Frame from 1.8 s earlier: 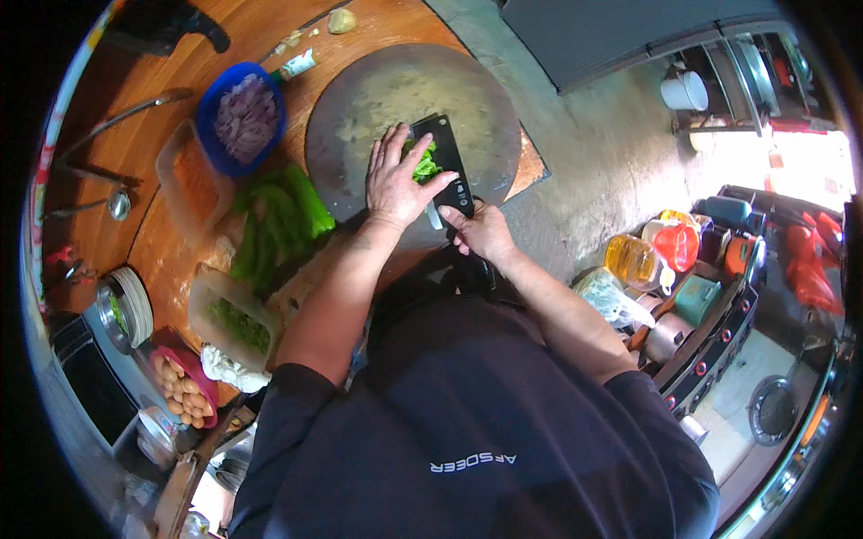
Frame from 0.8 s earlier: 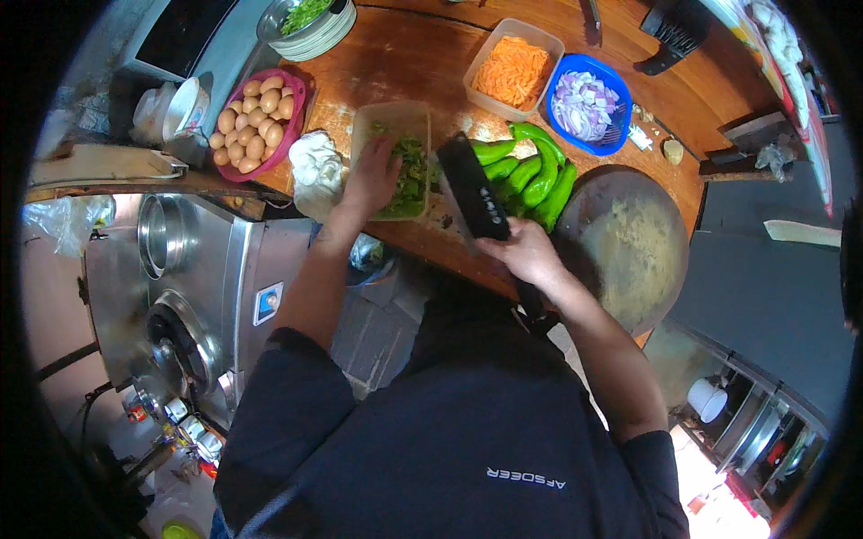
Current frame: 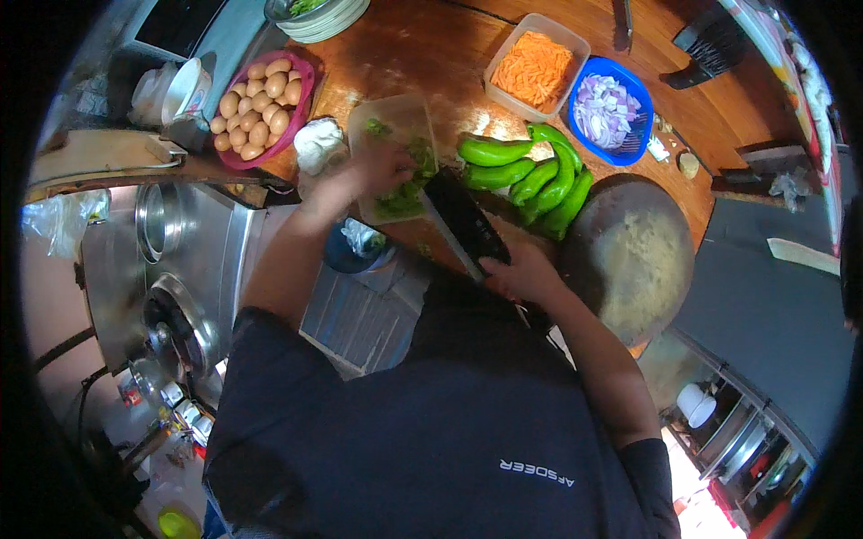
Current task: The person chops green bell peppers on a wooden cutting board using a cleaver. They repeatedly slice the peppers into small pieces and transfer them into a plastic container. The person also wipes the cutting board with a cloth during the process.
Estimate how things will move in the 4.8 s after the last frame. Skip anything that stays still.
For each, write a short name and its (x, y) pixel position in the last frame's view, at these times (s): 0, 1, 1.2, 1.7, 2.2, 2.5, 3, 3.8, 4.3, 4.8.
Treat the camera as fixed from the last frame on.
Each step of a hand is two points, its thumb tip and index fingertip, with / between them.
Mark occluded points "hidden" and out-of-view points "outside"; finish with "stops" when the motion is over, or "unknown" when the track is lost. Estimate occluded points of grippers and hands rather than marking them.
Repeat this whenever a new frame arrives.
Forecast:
black cleaver: (465, 224) (571, 214) (617, 244) (632, 293) (626, 287) (634, 283) (611, 285) (608, 288) (608, 298) (613, 300)
clear plastic container of chopped peppers: (394, 158) (383, 164) (381, 168) (411, 155) stops
long green pepper: (533, 181) (533, 181) (533, 181) (535, 174) (543, 194) (600, 258) (587, 258) (595, 269) (582, 280) (589, 275)
left hand: (402, 178)/(410, 165) (428, 229)/(429, 214) (427, 219)/(417, 204) (520, 182)/(521, 165) (549, 190)/(555, 174) (588, 259)/(599, 239) (571, 246)/(574, 232) (571, 258)/(585, 251) (560, 268)/(571, 261) (569, 268)/(580, 257)
right hand: (484, 265)/(490, 260) (574, 261)/(578, 268) (607, 286)/(609, 295) (615, 327)/(616, 336) (610, 324)/(614, 330) (621, 324)/(623, 331) (604, 331)/(607, 336) (604, 335)/(608, 340) (605, 345)/(610, 347) (608, 346)/(611, 350)

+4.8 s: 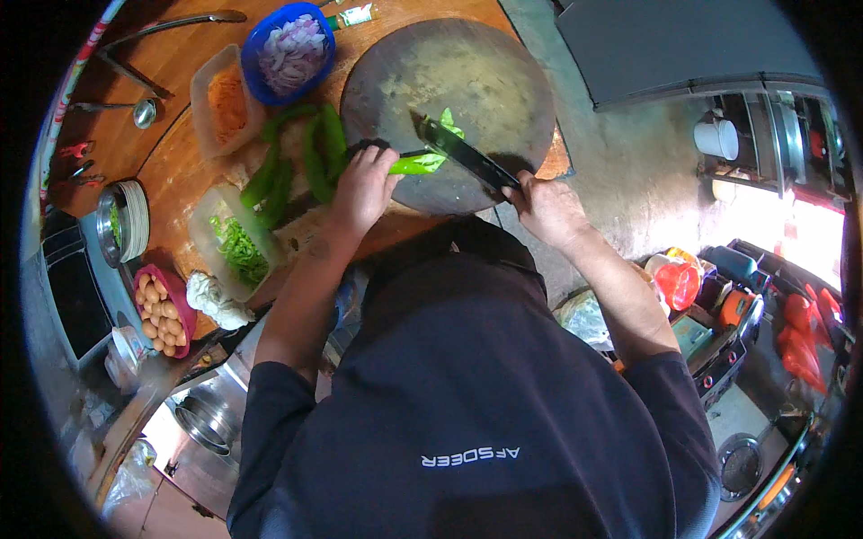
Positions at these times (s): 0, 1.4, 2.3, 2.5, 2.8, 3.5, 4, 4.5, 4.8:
black cleaver: (467, 154) (454, 165) (443, 164) (441, 170) (443, 170) (447, 169) (436, 160) (431, 166) (460, 134)
long green pepper: (411, 164) (427, 164) (422, 178) (424, 179) (426, 176) (423, 166) (417, 164) (410, 171) hidden
bunch of chopped green pepper: (449, 127) (449, 127) (449, 127) (449, 127) (449, 127) (449, 127) (449, 127) (449, 127) (440, 151)
left hand: (399, 176)/(395, 159) (408, 176)/(415, 163) (410, 185)/(413, 178) (412, 187)/(417, 180) (416, 189)/(424, 180) (414, 174)/(419, 170) (402, 175)/(414, 168) (399, 184)/(408, 177) (413, 164)/(409, 149)
right hand: (508, 193)/(523, 191) (499, 201)/(514, 199) (489, 204)/(505, 201) (488, 209)/(503, 206) (487, 210)/(502, 208) (490, 205)/(506, 202) (480, 202)/(495, 197) (472, 203)/(486, 201) (491, 187)/(506, 186)

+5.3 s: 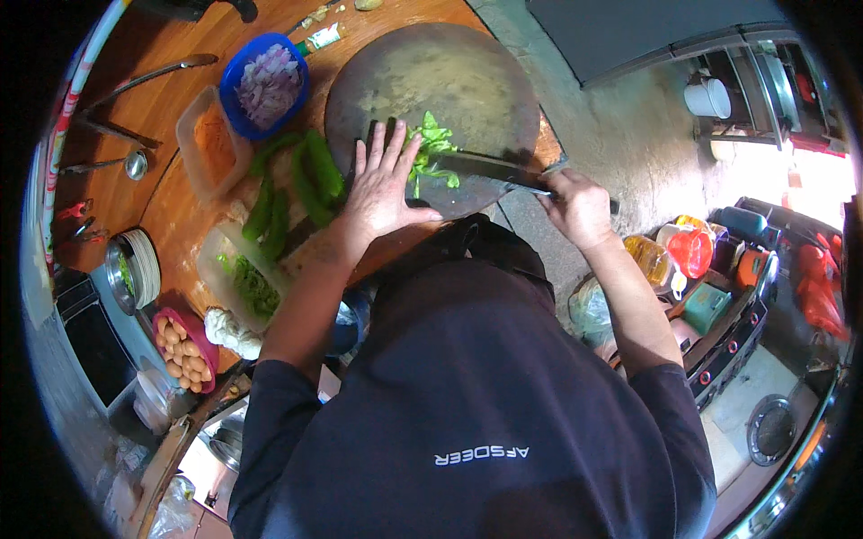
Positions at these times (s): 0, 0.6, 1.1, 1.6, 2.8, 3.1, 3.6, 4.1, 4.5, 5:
black cleaver: (485, 168) (454, 152) (280, 227) (355, 165) (443, 147) (437, 154) (446, 123) (426, 155) (420, 154) (431, 158)
long green pepper: (276, 225) (276, 225) (276, 225) (276, 225) (380, 152) (383, 159) (385, 163) (390, 168) stops
bunch of chopped green pepper: (430, 151) (435, 143) (259, 231) hidden hidden hidden hidden hidden hidden hidden
left hand: (435, 214)/(420, 135) (462, 151)/(441, 114) (263, 216)/(236, 215) (251, 224)/(240, 219) (368, 161)/(362, 144) (366, 163)/(359, 151) (370, 174)/(360, 160) (375, 189)/(367, 165) (378, 189)/(371, 166) (379, 185)/(378, 173)
right hand: (536, 196)/(543, 181) (455, 194)/(463, 205) (309, 263)/(317, 249) (390, 206)/(399, 201) (496, 182)/(507, 181) (490, 188)/(501, 184) (492, 166)/(505, 164) (477, 187)/(490, 182) (473, 186)/(487, 181) (484, 186)/(499, 181)

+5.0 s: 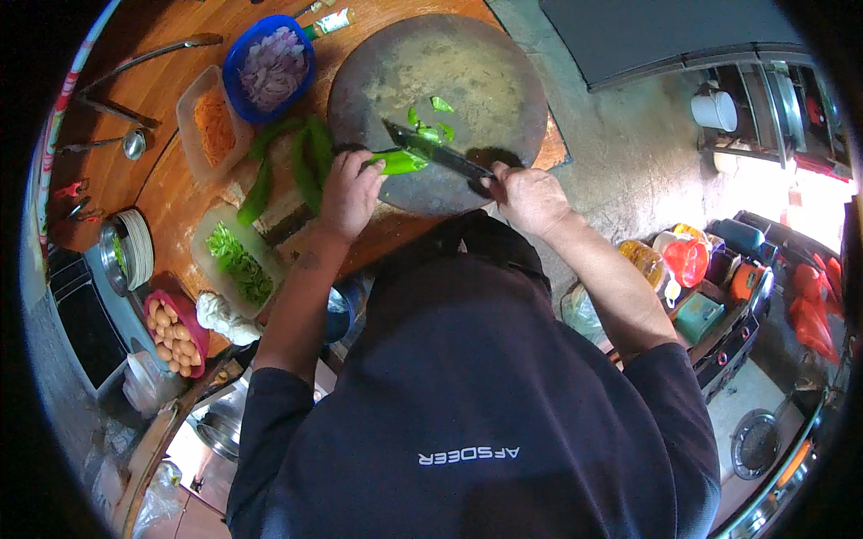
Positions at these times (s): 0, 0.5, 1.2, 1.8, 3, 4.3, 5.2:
black cleaver: (434, 151) (447, 158) (423, 155) (404, 174) (424, 148) (405, 164) (405, 161)
long green pepper: (396, 163) (391, 174) (397, 183) (404, 183) (397, 177) (396, 189) (393, 181)
left hand: (379, 175)/(380, 163) (373, 178)/(372, 160) (386, 189)/(382, 178) (384, 189)/(384, 179) (385, 183)/(381, 165) (389, 192)/(393, 180) (386, 193)/(397, 180)
right hand: (486, 182)/(501, 179) (490, 190)/(506, 187) (474, 188)/(491, 187) (466, 207)/(473, 197) (474, 176)/(488, 172) (449, 193)/(468, 187) (455, 189)/(474, 183)

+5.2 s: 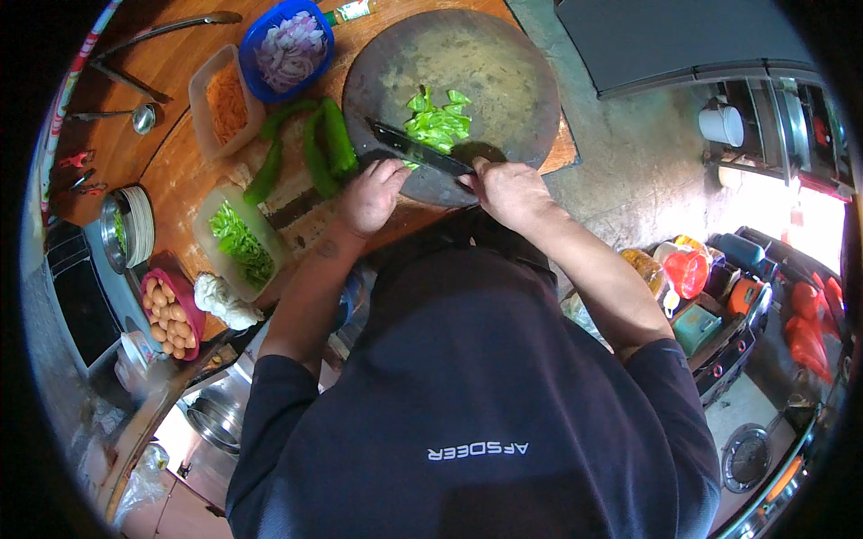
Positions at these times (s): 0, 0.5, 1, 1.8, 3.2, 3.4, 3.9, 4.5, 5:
black cleaver: (418, 151) (421, 144) (423, 154) (452, 131) (481, 138) (485, 128) (462, 140) (445, 144) (453, 157)
long green pepper: (264, 175) (264, 175) (264, 175) (264, 175) (285, 127) (389, 124) (409, 140) (407, 152) (400, 154)
bunch of chopped green pepper: (438, 121) (438, 121) (438, 121) (440, 114) (221, 225) hidden hidden hidden hidden
left hand: (396, 182)/(408, 169) (401, 180)/(409, 171) (404, 178)/(405, 163) (457, 119)/(446, 99) (301, 142)/(292, 123) (379, 124)/(381, 105) (390, 150)/(392, 129) (387, 167)/(378, 146) (382, 169)/(378, 148)
right hand: (467, 182)/(485, 178) (463, 182)/(484, 180) (454, 182)/(472, 186) (446, 172)/(456, 186) (500, 182)/(507, 187) (511, 174)/(526, 179) (503, 183)/(517, 185) (489, 188)/(506, 189) (496, 195)/(510, 194)

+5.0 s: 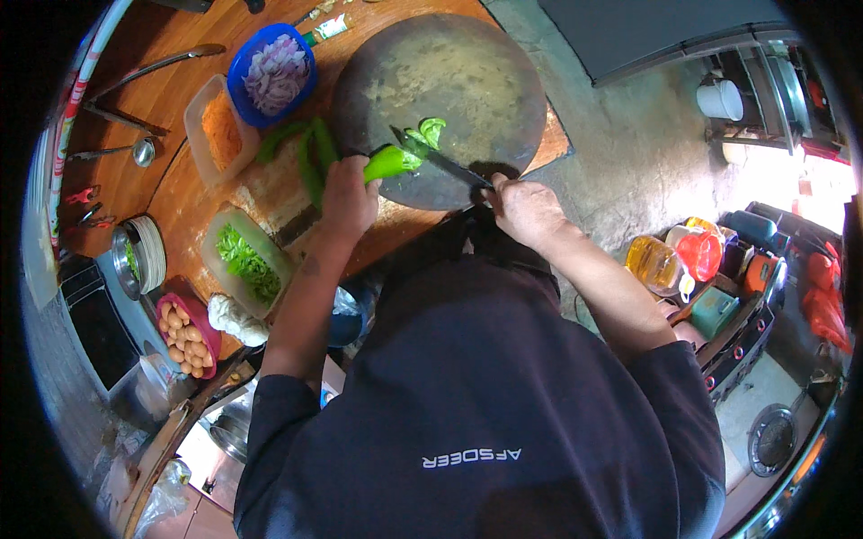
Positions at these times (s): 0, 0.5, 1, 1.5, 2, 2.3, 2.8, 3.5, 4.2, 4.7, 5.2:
black cleaver: (442, 160) (440, 154) (442, 162) (449, 168) (446, 166) (430, 164) (446, 156) (432, 160) (426, 153) (423, 157) (421, 158)
long green pepper: (391, 163) (396, 157) (399, 173) (410, 181) (403, 176) (398, 179) (403, 166) (401, 168) (404, 180) stops
left hand: (376, 179)/(369, 159) (382, 174)/(374, 154) (382, 192)/(379, 170) (382, 190)/(388, 170) (376, 185)/(384, 167) (374, 188)/(380, 169) (378, 179)/(382, 165) (392, 182)/(387, 165) (391, 193)/(390, 184) (393, 195)/(395, 185) (392, 198)/(397, 188)
right hand: (489, 194)/(504, 191) (486, 184)/(500, 180) (492, 192)/(506, 188) (497, 196)/(511, 191) (491, 196)/(507, 191) (485, 195)/(498, 190) (492, 191)/(507, 186) (478, 189)/(496, 186) (473, 185)/(490, 182) (472, 187)/(492, 184) (467, 192)/(490, 188)

